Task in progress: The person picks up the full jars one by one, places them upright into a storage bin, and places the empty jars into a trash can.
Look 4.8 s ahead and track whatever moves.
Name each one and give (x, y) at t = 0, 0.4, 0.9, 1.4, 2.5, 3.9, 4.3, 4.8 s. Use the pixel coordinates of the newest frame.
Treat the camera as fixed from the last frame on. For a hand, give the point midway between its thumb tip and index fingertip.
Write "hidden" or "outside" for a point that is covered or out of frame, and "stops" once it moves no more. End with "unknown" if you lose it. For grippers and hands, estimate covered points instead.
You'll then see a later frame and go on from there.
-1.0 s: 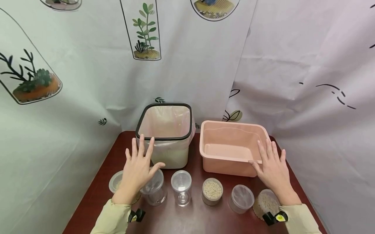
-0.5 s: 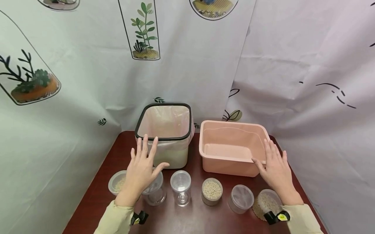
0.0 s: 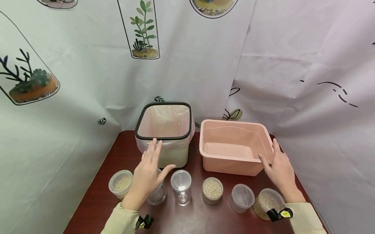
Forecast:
left hand: (164, 156) (173, 163) (191, 179) (205, 189) (217, 193) (212, 196) stops
right hand: (267, 148) (272, 149) (273, 154) (271, 157) stops

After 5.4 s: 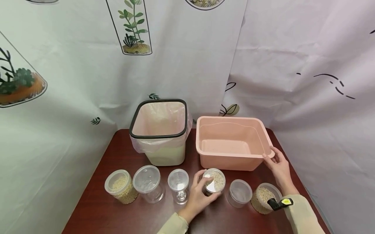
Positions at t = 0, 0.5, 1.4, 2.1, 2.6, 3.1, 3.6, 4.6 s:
small clear jar of pale beans: (214, 182) (218, 177) (221, 155) (220, 139) (221, 135) (221, 138) (218, 140) (220, 149)
left hand: (215, 189) (218, 182) (221, 160) (219, 139) (221, 134) (220, 136) (218, 140) (214, 148)

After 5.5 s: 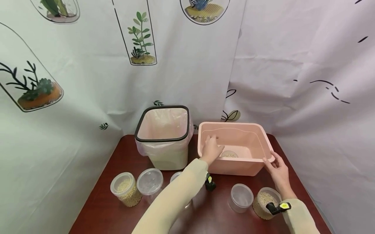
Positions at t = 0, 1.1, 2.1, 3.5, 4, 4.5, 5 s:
left hand: (220, 142) (213, 142) (181, 150) (124, 166) (120, 178) (121, 184) (123, 186)

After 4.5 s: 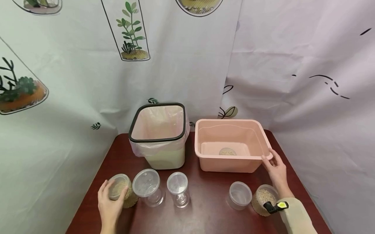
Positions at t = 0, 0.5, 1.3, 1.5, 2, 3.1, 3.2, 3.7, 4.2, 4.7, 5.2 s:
tall clear jar of yellow beans: (123, 190) (123, 190) (115, 188) (111, 184) (108, 174) (133, 153) (137, 152) (163, 145) (181, 142) (198, 141) (209, 140)
left hand: (115, 187) (117, 189) (107, 186) (103, 182) (96, 172) (122, 152) (127, 151) (153, 141) (173, 135) (193, 132) (207, 132)

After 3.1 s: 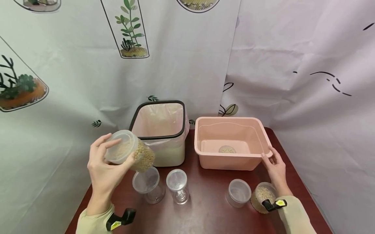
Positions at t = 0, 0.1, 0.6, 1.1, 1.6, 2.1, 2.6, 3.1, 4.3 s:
tall clear jar of yellow beans: (131, 151) (135, 149) (160, 143) (178, 140) (196, 138) (207, 137) (209, 136) (213, 135) (212, 140)
left hand: (121, 150) (126, 148) (152, 139) (172, 133) (192, 130) (206, 130) (209, 128) (213, 127) (215, 138)

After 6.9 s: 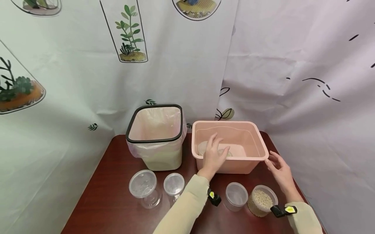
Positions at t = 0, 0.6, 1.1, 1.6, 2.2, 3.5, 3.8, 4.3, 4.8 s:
wide clear jar of beige beans: (262, 200) (262, 200) (262, 200) (262, 200) (266, 200) (265, 186) (262, 177) (260, 156) (254, 143)
left hand: (225, 144) (248, 166) (261, 189) (269, 207) (269, 208) (270, 192) (268, 182) (265, 159) (258, 144)
right hand: (269, 157) (288, 162) (300, 167) (301, 169) (299, 169) (290, 167) (287, 166) (286, 164) (275, 160)

